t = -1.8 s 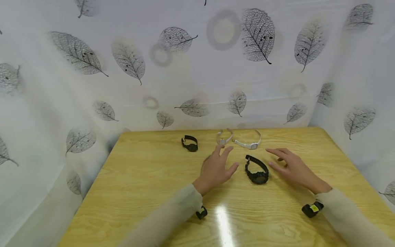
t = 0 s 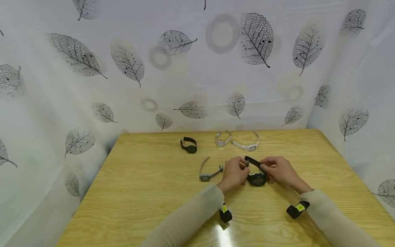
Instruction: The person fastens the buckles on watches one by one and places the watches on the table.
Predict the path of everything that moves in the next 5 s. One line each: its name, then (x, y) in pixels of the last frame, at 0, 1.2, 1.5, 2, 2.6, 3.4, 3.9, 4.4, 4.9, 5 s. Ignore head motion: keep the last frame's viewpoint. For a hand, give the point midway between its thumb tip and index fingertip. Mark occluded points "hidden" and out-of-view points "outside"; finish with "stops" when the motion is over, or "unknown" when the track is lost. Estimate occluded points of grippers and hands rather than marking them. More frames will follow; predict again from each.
large black sports watch: (257, 175) (260, 169) (259, 170) (255, 170) (254, 171) (248, 171) stops
left hand: (248, 167) (252, 157) (251, 158) (250, 157) (250, 157) (246, 159) stops
right hand: (260, 165) (269, 153) (268, 154) (265, 155) (262, 157) (256, 159) (260, 159) (259, 162) stops

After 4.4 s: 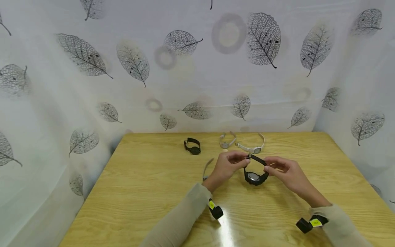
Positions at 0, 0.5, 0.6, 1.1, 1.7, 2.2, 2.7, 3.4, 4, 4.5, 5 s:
large black sports watch: (256, 174) (253, 174) (253, 174) (251, 174) (249, 174) (247, 175) (246, 175) (246, 175) stops
right hand: (264, 165) (262, 165) (262, 166) (260, 166) (258, 166) (257, 167) (255, 167) (255, 167) (251, 169) stops

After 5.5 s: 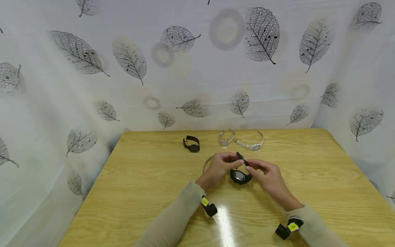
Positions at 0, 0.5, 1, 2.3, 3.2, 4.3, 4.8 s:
right hand: (246, 165) (249, 164) (249, 164) (242, 155) (244, 151) (254, 148) (256, 147)

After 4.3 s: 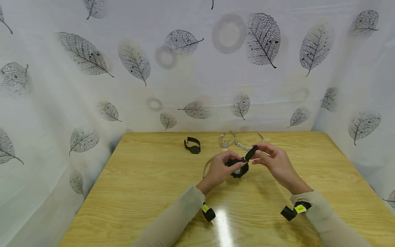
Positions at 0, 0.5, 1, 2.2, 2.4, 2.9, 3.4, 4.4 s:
left hand: (243, 162) (246, 161) (247, 162) (247, 164) (247, 162) (243, 163) (241, 160) (233, 161)
right hand: (254, 149) (256, 148) (257, 148) (254, 151) (254, 151) (249, 155) stops

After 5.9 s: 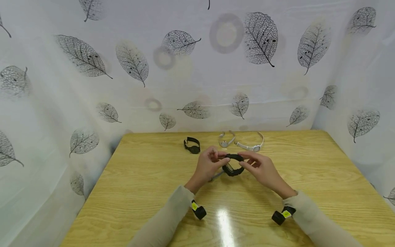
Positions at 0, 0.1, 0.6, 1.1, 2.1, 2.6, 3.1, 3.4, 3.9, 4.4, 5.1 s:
large black sports watch: (233, 165) (233, 165) (233, 170) (234, 170) (239, 166) (240, 159) (246, 161) (251, 166) stops
left hand: (223, 160) (222, 160) (227, 163) (228, 162) (233, 163) (232, 158) (241, 158) (246, 163) stops
right hand: (239, 159) (240, 159) (237, 162) (240, 161) (246, 156) (247, 154) (254, 158) (258, 162) stops

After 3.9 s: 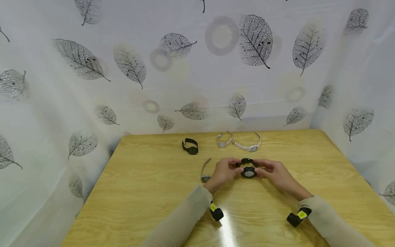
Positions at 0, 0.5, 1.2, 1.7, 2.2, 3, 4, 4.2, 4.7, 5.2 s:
left hand: (243, 166) (243, 165) (244, 164) (242, 159) (241, 151) (241, 144) (246, 144) stops
right hand: (254, 165) (255, 165) (255, 165) (258, 160) (262, 153) (261, 140) (259, 140) stops

